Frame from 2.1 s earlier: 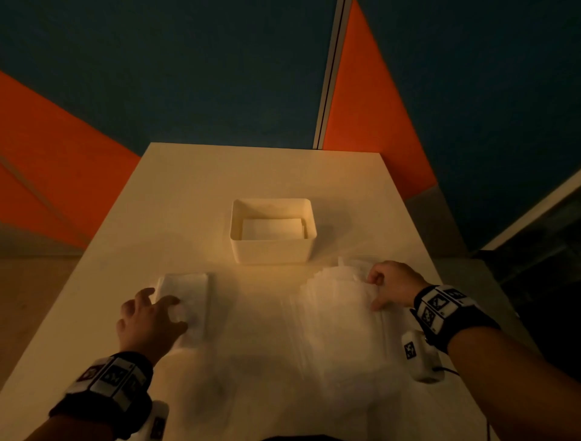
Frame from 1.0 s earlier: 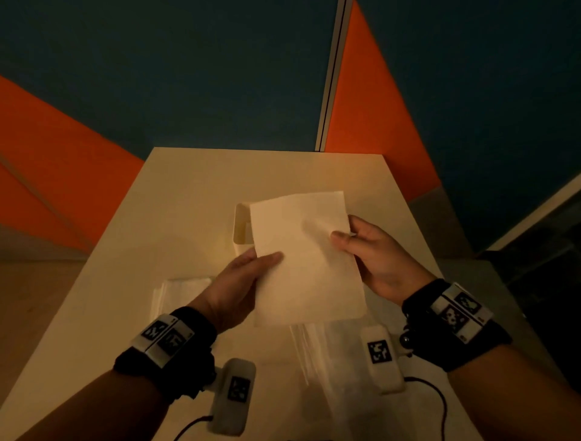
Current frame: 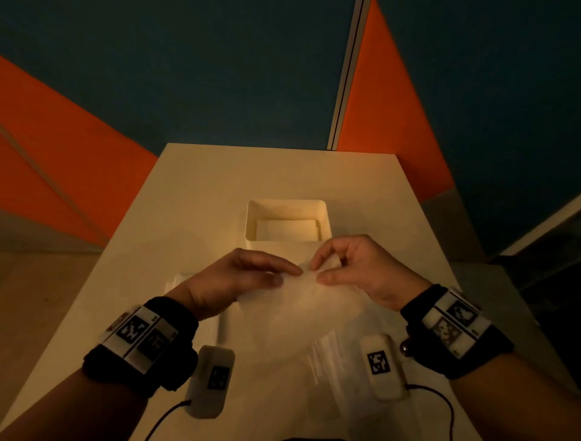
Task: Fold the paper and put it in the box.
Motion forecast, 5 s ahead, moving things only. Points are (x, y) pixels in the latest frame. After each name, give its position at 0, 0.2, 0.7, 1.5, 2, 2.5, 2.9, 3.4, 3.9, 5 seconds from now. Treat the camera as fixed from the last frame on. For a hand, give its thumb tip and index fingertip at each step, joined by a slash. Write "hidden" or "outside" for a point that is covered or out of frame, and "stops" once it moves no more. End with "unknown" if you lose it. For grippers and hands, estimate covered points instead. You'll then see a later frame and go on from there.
white paper sheet: (298, 309) (277, 290) (195, 306) (203, 300) (203, 300) (203, 300) (203, 300) (203, 300) hidden hidden
white paper sheet: hidden hidden hidden (364, 327) (349, 277) (309, 257) (317, 284) (239, 279) (197, 304) (203, 303)
left hand: (290, 283)/(301, 272) (264, 289)/(276, 266) (186, 312)/(185, 291) (244, 312)/(240, 285) (283, 295)/(288, 289) (285, 256)/(287, 241) (273, 284)/(293, 262) (231, 287)/(238, 267) (185, 317)/(189, 298) (267, 302)/(266, 288)
right hand: (313, 281)/(312, 268) (317, 261)/(315, 252) (387, 276)/(383, 272) (365, 306)/(364, 277) (352, 241)/(357, 238) (337, 245)/(328, 225) (333, 256)/(328, 246) (342, 259)/(343, 249) (395, 284)/(390, 278) (356, 255)/(345, 242)

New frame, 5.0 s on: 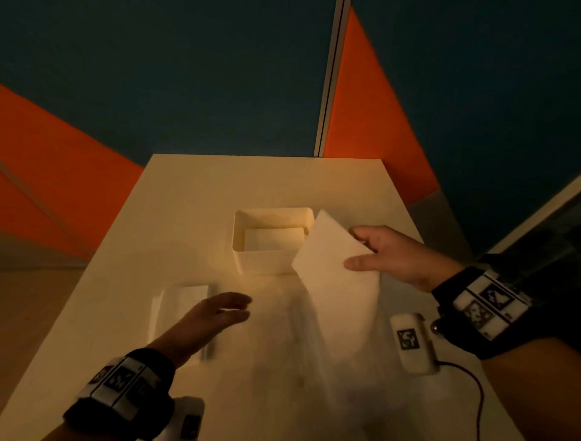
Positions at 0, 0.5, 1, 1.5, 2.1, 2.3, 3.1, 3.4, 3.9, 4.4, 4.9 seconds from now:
white paper sheet: (339, 280) (289, 267) (296, 299) (214, 295) (184, 327) stops
white paper sheet: hidden hidden hidden hidden hidden (359, 341) (376, 323) (328, 297) (290, 269) (295, 297) (203, 309)
left hand: (255, 314)/(254, 299) (265, 262)/(271, 249) (241, 243)/(274, 274) (206, 292)/(212, 267) (175, 333)/(174, 311) (177, 342)/(175, 324) (225, 320)/(222, 300) (292, 310)/(292, 304) (266, 258)/(268, 248) (244, 256)/(270, 262) (195, 304)/(202, 285)
right hand: (342, 263)/(331, 250) (323, 259)/(312, 237) (322, 264)/(320, 268) (324, 268)/(321, 263) (368, 291)/(367, 279) (371, 316)/(372, 282) (372, 286)/(377, 282) (333, 258)/(332, 248) (319, 268)/(311, 250) (319, 277)/(317, 269) (353, 289)/(347, 281)

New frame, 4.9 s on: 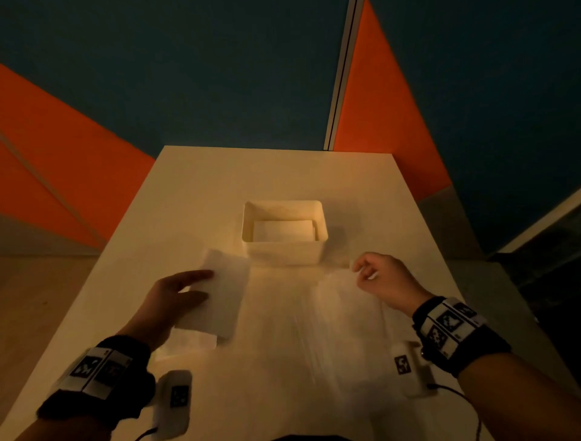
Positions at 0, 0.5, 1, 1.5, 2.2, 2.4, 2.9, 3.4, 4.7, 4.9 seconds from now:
white paper sheet: (215, 294) (196, 315) (195, 317) (195, 317) (195, 317) (195, 317) (195, 317) hidden hidden hidden
white paper sheet: hidden hidden (365, 325) (353, 291) (295, 275) (303, 297) (242, 299) (196, 314) (192, 308) (192, 308)
white paper sheet: hidden hidden hidden hidden hidden hidden hidden hidden (358, 268) (339, 269)
left hand: (205, 292)/(212, 273) (192, 329)/(190, 314) (201, 313)/(190, 291) (255, 301)/(257, 289) (260, 269)/(274, 264) (251, 260)/(276, 272) (230, 294)/(240, 274) (192, 324)/(185, 302) (288, 302)/(283, 284) (294, 281)/(297, 277)
right hand: (360, 282)/(355, 274) (370, 304)/(375, 268) (370, 294)/(372, 270) (360, 262)/(361, 261) (347, 248)/(321, 251) (319, 266)/(321, 271) (321, 267)/(322, 261) (381, 277)/(380, 264) (351, 254)/(347, 231) (332, 243)/(329, 222)

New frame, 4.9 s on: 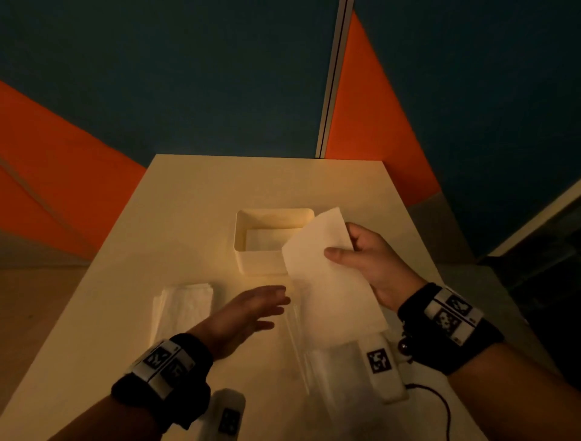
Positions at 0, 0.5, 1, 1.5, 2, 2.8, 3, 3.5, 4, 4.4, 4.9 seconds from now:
white paper sheet: (331, 277) (285, 283) (299, 299) (239, 320) (191, 326) (199, 325) (192, 323) stops
white paper sheet: hidden hidden hidden hidden hidden (361, 339) (368, 336) (376, 339) (342, 300) (296, 256) (290, 275)
left hand: (287, 291)/(290, 286) (269, 277)/(271, 262) (256, 273)/(274, 275) (239, 308)/(243, 286) (181, 330)/(181, 310) (196, 330)/(187, 312) (230, 322)/(189, 286) (226, 315)/(200, 275) (274, 308)/(244, 261) (271, 275)/(288, 261) (264, 285)/(276, 269)
right hand: (324, 251)/(320, 230) (319, 282)/(310, 257) (348, 246)/(326, 270) (318, 284)/(314, 281) (376, 304)/(367, 280) (373, 297)/(380, 289) (374, 293)/(379, 287) (374, 305)/(377, 296) (337, 269)/(336, 265) (325, 227)/(319, 219) (346, 247)/(316, 250)

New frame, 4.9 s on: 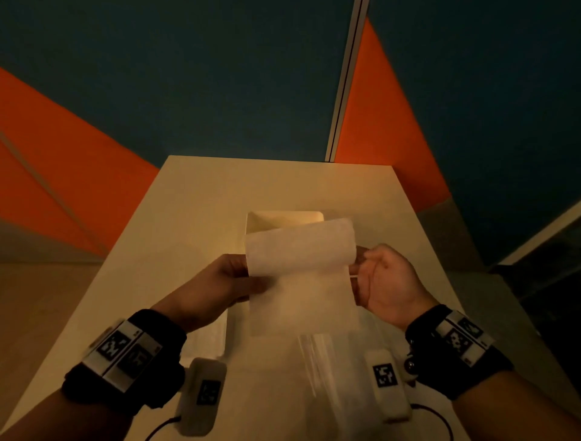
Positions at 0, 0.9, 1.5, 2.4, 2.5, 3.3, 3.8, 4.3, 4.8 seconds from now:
white paper sheet: (301, 275) (217, 307) (202, 318) (203, 317) (203, 317) (203, 317) (203, 317) hidden hidden
white paper sheet: hidden hidden hidden (367, 333) (360, 319) (310, 283) (304, 328) (205, 315) (208, 318)
left hand: (274, 285)/(287, 270) (204, 315)/(211, 290) (201, 327)/(194, 305) (214, 314)/(203, 292) (242, 314)/(229, 291) (275, 276)/(290, 273) (288, 324)/(306, 302) (193, 325)/(196, 301) (198, 332)/(192, 310)
right hand: (357, 250)/(326, 252) (339, 291)/(338, 289) (381, 319)/(375, 289) (359, 301)/(359, 294) (349, 299)/(346, 292) (348, 260)/(324, 259) (309, 301)/(308, 293) (360, 293)/(358, 290) (382, 322)/(374, 286)

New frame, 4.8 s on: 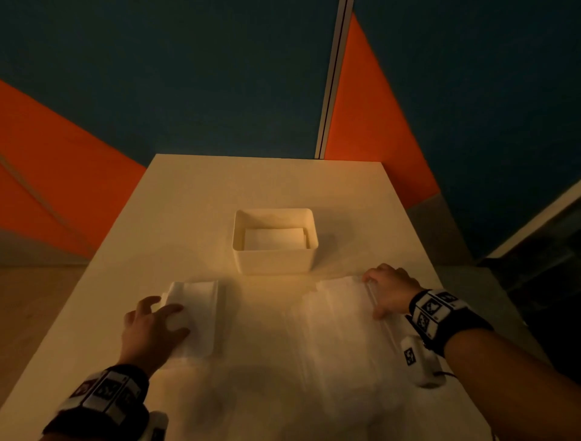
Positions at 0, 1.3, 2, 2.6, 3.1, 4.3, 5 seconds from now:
white paper sheet: hidden (355, 334) (295, 263) (297, 267) (300, 277) (186, 319) (185, 318)
left hand: (187, 333)/(180, 311) (219, 316)/(218, 285) (255, 239)/(272, 245) (271, 272)/(278, 250) (246, 257)/(267, 259) (171, 327)/(178, 303) (194, 309)/(186, 281)
right hand: (371, 317)/(363, 282) (368, 301)/(371, 291) (317, 254)/(309, 243) (343, 240)/(318, 235) (325, 270)/(318, 254) (370, 281)/(364, 277) (354, 327)/(349, 301)

